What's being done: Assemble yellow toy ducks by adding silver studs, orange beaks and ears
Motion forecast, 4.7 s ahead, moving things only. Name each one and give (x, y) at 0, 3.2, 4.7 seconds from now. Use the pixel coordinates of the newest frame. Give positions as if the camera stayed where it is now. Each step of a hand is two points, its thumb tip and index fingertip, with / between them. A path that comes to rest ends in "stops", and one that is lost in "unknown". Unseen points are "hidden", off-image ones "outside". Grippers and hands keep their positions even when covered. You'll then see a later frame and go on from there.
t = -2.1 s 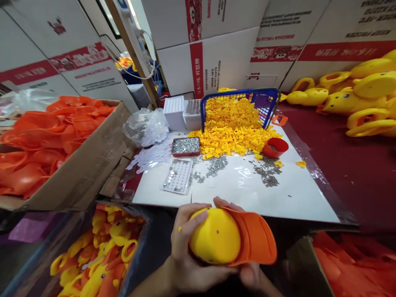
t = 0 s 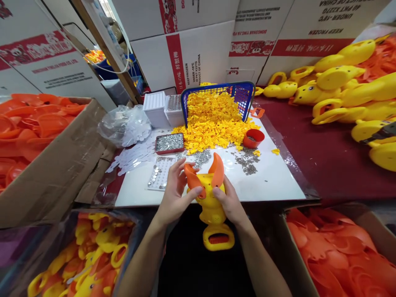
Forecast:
yellow toy duck body with ring handle: (210, 205) (220, 176) (220, 176)
orange lower beak piece: (217, 169) (254, 165) (254, 165)
orange upper beak piece: (193, 179) (238, 151) (238, 151)
left hand: (202, 188)/(189, 162) (183, 174)/(186, 174) (277, 215)/(270, 210)
right hand: (211, 185)/(207, 177) outside unknown

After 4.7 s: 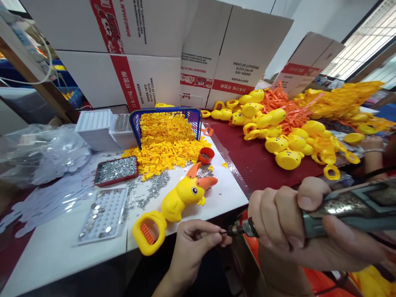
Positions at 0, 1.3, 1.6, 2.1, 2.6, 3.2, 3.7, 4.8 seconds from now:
yellow toy duck body with ring handle: (178, 200) (189, 194) (189, 195) (190, 195) (174, 201) stops
orange lower beak piece: (207, 182) (207, 182) (203, 183) (205, 184) (197, 180) stops
orange upper beak piece: (194, 170) (193, 171) (191, 171) (193, 174) (181, 173) stops
grey-green electric screwdriver: (328, 214) (259, 158) (250, 150) (239, 145) (252, 162) (252, 170) (256, 193) hidden
left hand: (223, 235)/(218, 231) (187, 203)/(188, 177) (182, 203)/(187, 178) (183, 201)/(189, 178) (137, 213)/(142, 213) (127, 241)/(140, 228) (184, 234)/(174, 231) (203, 237)/(191, 230)
right hand: (341, 221)/(319, 217) (227, 161)/(232, 161) (220, 154)/(223, 156) (205, 160)/(210, 157) (248, 153)/(247, 157) (247, 164)/(246, 159) (258, 174)/(260, 174) unknown

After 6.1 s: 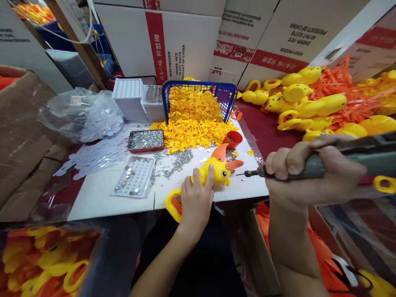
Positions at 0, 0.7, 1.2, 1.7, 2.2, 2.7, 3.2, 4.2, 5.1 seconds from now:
yellow toy duck body with ring handle: (207, 176) (207, 184) (204, 185) (193, 173) (201, 175) (199, 161) (215, 170) (212, 167) (212, 167)
orange lower beak piece: (234, 165) (231, 174) (229, 174) hidden hidden hidden (230, 148) (229, 142) (229, 142)
orange upper beak piece: (220, 152) (215, 160) (214, 162) (213, 157) (217, 149) (208, 136) (216, 144) (215, 139) (215, 139)
grey-green electric screwdriver: (331, 159) (294, 128) (276, 115) (319, 164) (323, 186) (328, 189) (321, 185) (311, 185) (367, 216)
left hand: (207, 186)/(210, 166) (197, 198)/(207, 176) (198, 199)/(207, 175) (184, 184)/(193, 161) (197, 200)/(211, 177) (198, 184)/(209, 163) (218, 197)/(223, 180) (164, 186)/(168, 184) (242, 218)/(242, 215)
right hand: (313, 152)/(314, 148) (254, 131)/(256, 136) (226, 135)/(232, 135) (316, 151)/(312, 149) (325, 176)/(321, 169) (323, 177)/(327, 172) (324, 172)/(326, 169) (308, 174)/(312, 167) outside/(368, 209)

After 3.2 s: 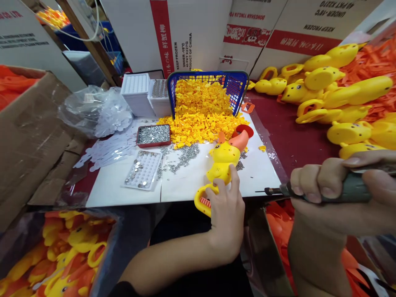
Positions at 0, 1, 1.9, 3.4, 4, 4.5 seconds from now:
yellow toy duck body with ring handle: (222, 165) (218, 162) (218, 162) (220, 163) (214, 197) (215, 197)
orange lower beak piece: (239, 143) (237, 136) (237, 136) (242, 138) (242, 175) (240, 173)
orange upper beak piece: (223, 138) (222, 133) (222, 133) (227, 130) (226, 162) (225, 161)
grey-green electric screwdriver: (350, 186) (336, 185) outside outside (368, 168) (340, 163)
left hand: (224, 194)/(231, 176) (169, 180)/(174, 178) (249, 217)/(250, 214) (219, 181)/(211, 154) (200, 217)/(206, 188) (201, 218)/(206, 188)
right hand: (355, 169)/(358, 166) (332, 172)/(339, 164) unknown

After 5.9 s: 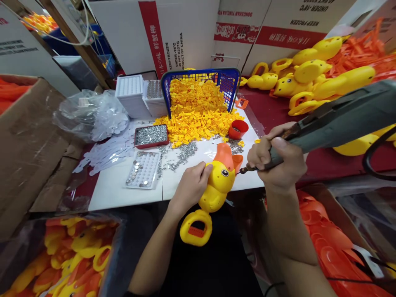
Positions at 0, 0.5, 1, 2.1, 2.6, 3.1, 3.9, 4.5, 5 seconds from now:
yellow toy duck body with ring handle: (213, 190) (215, 179) (217, 171) (217, 171) (217, 171) (217, 171) (217, 171) (219, 174) (221, 174)
orange lower beak piece: (236, 162) (229, 147) (229, 147) (229, 147) (229, 147) (229, 147) (229, 147) (230, 146) (231, 151)
orange upper beak piece: (223, 154) (212, 144) (212, 144) (212, 144) (212, 144) (212, 144) (212, 144) (212, 143) (214, 141)
grey-green electric screwdriver: (325, 128) (321, 130) (334, 129) (335, 142) (354, 173) (341, 175) (321, 171) (304, 99) (286, 96)
left hand: (210, 165)/(203, 179) (195, 158)/(196, 167) (170, 167)/(173, 168) (206, 177)/(203, 175) (233, 193)/(226, 189) (231, 196)/(232, 192) (233, 193)/(225, 186) (232, 173)/(219, 145) (232, 173)/(221, 146)
right hand: (275, 137)/(277, 137) (289, 134)/(289, 135) (291, 133)/(293, 135) (312, 138)/(309, 137) (383, 159)/(358, 166) (363, 155)/(344, 162) (336, 155)/(323, 156) (270, 95)/(265, 112) (249, 104)/(255, 109)

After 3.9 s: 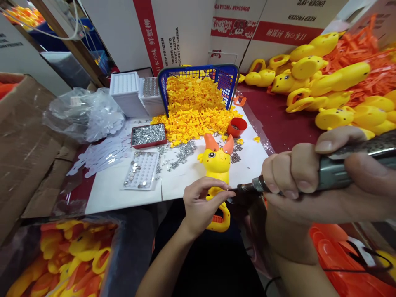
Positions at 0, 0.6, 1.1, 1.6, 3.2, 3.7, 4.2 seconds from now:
yellow toy duck body with ring handle: (217, 169) (220, 173) (222, 172) (223, 172) (220, 180) (222, 178) (184, 196)
orange lower beak piece: (228, 145) (230, 145) (231, 149) (232, 149) (237, 149) (239, 141) (188, 155)
orange upper beak piece: (211, 143) (212, 141) (214, 140) (215, 140) (220, 144) (219, 142) (155, 165)
grey-green electric screwdriver: (334, 171) (313, 95) (293, 92) (287, 84) (387, 112) outside outside
left hand: (235, 192)/(227, 185) (233, 171)/(219, 143) (232, 171)/(221, 144) (232, 172)/(220, 145) (209, 156)/(204, 170) (204, 157)/(204, 171) (149, 191)/(158, 202)
right hand: (347, 153)/(333, 154) (275, 91)/(268, 108) (252, 101)/(257, 106) (242, 97)/(247, 110) (328, 123)/(389, 103) (285, 146)/(312, 134) (187, 215)/(179, 175)

